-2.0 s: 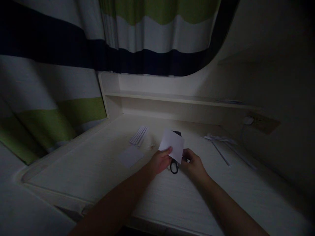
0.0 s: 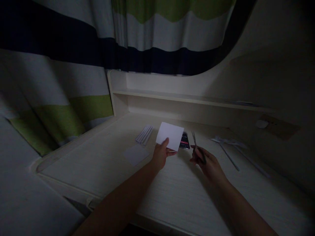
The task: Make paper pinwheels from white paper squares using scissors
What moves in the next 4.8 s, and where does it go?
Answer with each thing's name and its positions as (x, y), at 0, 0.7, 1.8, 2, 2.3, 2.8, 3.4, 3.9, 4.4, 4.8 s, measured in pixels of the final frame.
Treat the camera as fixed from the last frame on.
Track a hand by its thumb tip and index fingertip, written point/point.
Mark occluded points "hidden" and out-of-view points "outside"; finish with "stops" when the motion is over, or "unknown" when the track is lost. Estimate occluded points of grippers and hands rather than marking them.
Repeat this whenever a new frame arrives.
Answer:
white paper square: (170, 136) (164, 131) (167, 131) (167, 132) (167, 131) (167, 131) (168, 131) (168, 131) (170, 132) (172, 133)
black-handled scissors: (197, 148) (186, 158) stops
left hand: (169, 138)/(171, 138) (171, 140)/(170, 139) (174, 141)/(173, 142) (174, 141)/(173, 142) (174, 142)/(173, 142) (174, 142)/(173, 140) (174, 143)/(172, 139) (174, 143)/(173, 140) (176, 144)/(175, 141) (177, 145)/(176, 141)
right hand: (194, 150)/(190, 148) (184, 160)/(179, 157) (182, 161)/(178, 160) stops

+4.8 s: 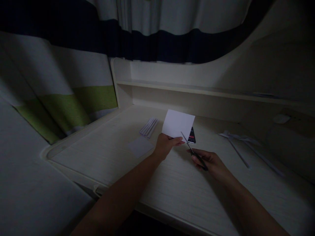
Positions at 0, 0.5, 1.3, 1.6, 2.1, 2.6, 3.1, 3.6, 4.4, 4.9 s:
white paper square: (178, 125) (179, 126) (180, 127) (179, 128) (179, 128) (178, 128) (175, 127) (192, 151) (176, 127) (178, 127)
black-handled scissors: (193, 153) (193, 152) (193, 152) (192, 152) (191, 152) (192, 153) (191, 153) (212, 143) (191, 155) (190, 155)
left hand: (184, 138)/(182, 134) (185, 139)/(184, 137) (180, 132)/(180, 131) (177, 132)/(176, 128) (177, 133)/(176, 129) (177, 133)/(176, 130) (174, 131)/(173, 128) (187, 151)/(187, 149) (174, 131)/(172, 127) (176, 131)/(174, 129)
right hand: (191, 157)/(185, 151) (191, 156)/(185, 151) (191, 157)/(186, 152) (190, 159)/(186, 153) (190, 159)/(186, 153) (190, 158)/(186, 153) (188, 157)/(187, 153) (204, 147)/(205, 141) (190, 160)/(185, 156) (188, 159)/(184, 157)

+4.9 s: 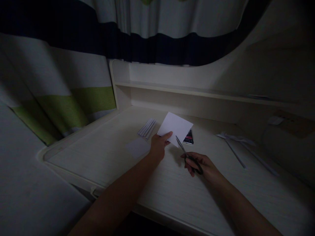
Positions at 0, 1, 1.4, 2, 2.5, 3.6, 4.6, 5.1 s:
white paper square: (175, 128) (176, 129) (176, 129) (167, 128) (188, 150) (187, 137) (170, 125) (170, 125)
black-handled scissors: (187, 155) (185, 154) (185, 154) (191, 153) (205, 145) (209, 143) (190, 153) (189, 152)
left hand: (173, 132)/(171, 130) (174, 134)/(172, 132) (174, 134)/(172, 132) (168, 131)/(165, 128) (184, 150)/(184, 145) (188, 145)/(187, 139) (178, 136)/(177, 132) (179, 136)/(178, 133)
right hand: (185, 160)/(181, 158) (182, 160)/(180, 156) (182, 159)/(181, 156) (189, 157)/(187, 152) (199, 151)/(201, 142) (202, 145)/(204, 141) (189, 157)/(184, 154) (188, 157)/(183, 153)

